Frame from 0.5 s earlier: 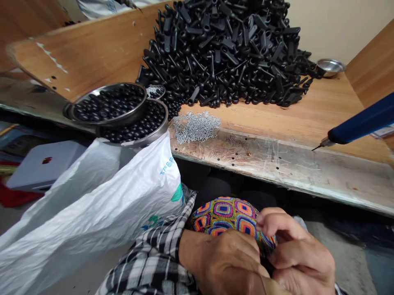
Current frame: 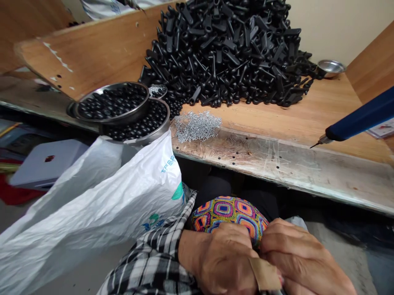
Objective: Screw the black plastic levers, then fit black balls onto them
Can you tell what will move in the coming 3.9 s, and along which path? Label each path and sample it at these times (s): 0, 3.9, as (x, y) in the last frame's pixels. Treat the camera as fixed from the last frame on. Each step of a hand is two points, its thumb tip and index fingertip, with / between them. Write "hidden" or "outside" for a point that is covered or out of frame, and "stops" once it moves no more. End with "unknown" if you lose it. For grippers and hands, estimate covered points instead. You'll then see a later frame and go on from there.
left hand: outside/(259, 273) (253, 204)/(257, 198)
right hand: (286, 285)/(262, 277) (261, 180)/(269, 138)

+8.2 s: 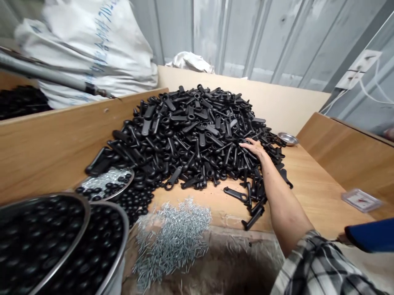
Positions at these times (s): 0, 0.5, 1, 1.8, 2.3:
blue electric screwdriver: (372, 236) (372, 236) (372, 236) (330, 178) outside
bunch of black plastic levers: (254, 176) (256, 204) (267, 230) (252, 205) (252, 205)
right hand: (243, 143)/(247, 142) (250, 178)/(250, 176) (267, 202)/(265, 180) (386, 201)/(389, 173) outside

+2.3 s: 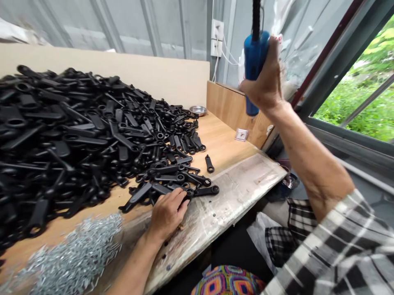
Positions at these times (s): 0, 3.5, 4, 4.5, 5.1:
blue electric screwdriver: (255, 72) hidden hidden hidden (289, 81)
small metal bowl of black balls: hidden hidden hidden (59, 197) (254, 174)

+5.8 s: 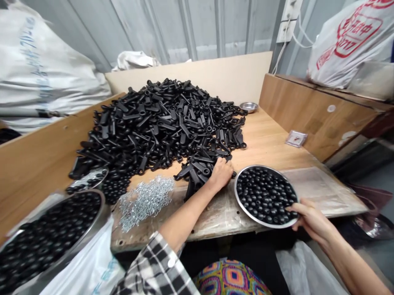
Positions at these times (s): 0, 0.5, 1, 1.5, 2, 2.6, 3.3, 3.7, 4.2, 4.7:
small metal bowl of black balls: (267, 196) (234, 191) (234, 191) (227, 193) stops
bunch of black plastic levers: (198, 172) (183, 174) (174, 177) stops
black plastic lever: (230, 171) (204, 167) (203, 169) (190, 177) (190, 167) (203, 163) (201, 163) (199, 162) stops
black ball: hidden hidden hidden (223, 161) (203, 153) (205, 155) (204, 158) (201, 159) (203, 160) hidden
left hand: (231, 170)/(231, 172) (209, 167)/(213, 166) (219, 171)/(221, 166) (201, 169)/(209, 169) (201, 162)/(207, 168) (210, 164)/(213, 157) (209, 163)/(212, 161) (206, 163)/(210, 158) (207, 166)/(207, 155) (214, 167)/(209, 151)
right hand: (285, 208)/(290, 210) (252, 199)/(253, 195) (258, 192)/(254, 185) (226, 166)/(227, 162) (212, 159)/(209, 152) (213, 161)/(206, 155) (210, 164)/(208, 156) (209, 164)/(206, 158) (210, 164)/(205, 159) (209, 158)/(207, 158)

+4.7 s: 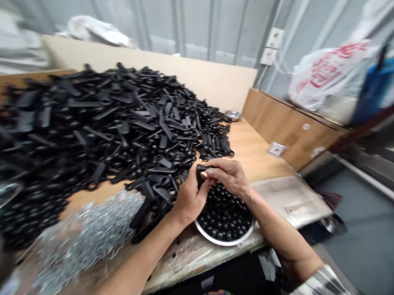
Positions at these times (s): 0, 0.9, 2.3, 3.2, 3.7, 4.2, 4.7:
black plastic lever: (201, 175) hidden (303, 188) stops
black plastic lever: hidden hidden hidden (209, 176) (200, 179) (203, 177) (205, 182)
black ball: hidden hidden hidden (219, 178) (215, 181) (223, 169) (216, 175)
left hand: (212, 180)/(204, 160) (176, 177)/(174, 176) (195, 180)/(194, 185) (213, 181)/(216, 181) (211, 181)/(215, 174) (212, 180)/(213, 178) (217, 185)/(219, 185)
right hand: (211, 170)/(206, 170) (271, 171)/(272, 167) (234, 203)/(221, 206) (221, 180)/(219, 174) (219, 183)/(217, 176) (226, 169)/(221, 168) (221, 173)/(220, 177)

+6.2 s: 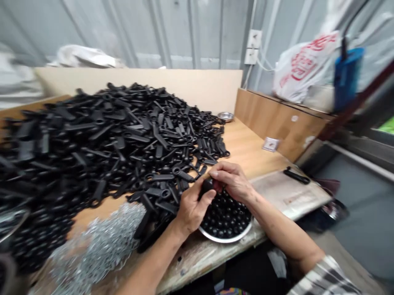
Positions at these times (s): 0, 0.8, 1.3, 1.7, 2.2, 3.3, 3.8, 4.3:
black plastic lever: (297, 175) (295, 185) (284, 172) (277, 159) (279, 163) stops
black plastic lever: (207, 188) (298, 180) (290, 171) (282, 157) (285, 161) stops
black plastic lever: hidden hidden hidden hidden hidden (173, 177) (202, 172) (200, 178)
black ball: (289, 168) (283, 166) (280, 165) (276, 153) stops
black ball: hidden hidden (288, 164) (282, 152) stops
right hand: (216, 172)/(217, 177) (291, 179)/(294, 177) (282, 175)/(287, 173) (275, 161)/(278, 158) (231, 183)/(229, 181) (214, 174)/(211, 176) (218, 176)/(214, 176) (218, 175)/(214, 169)

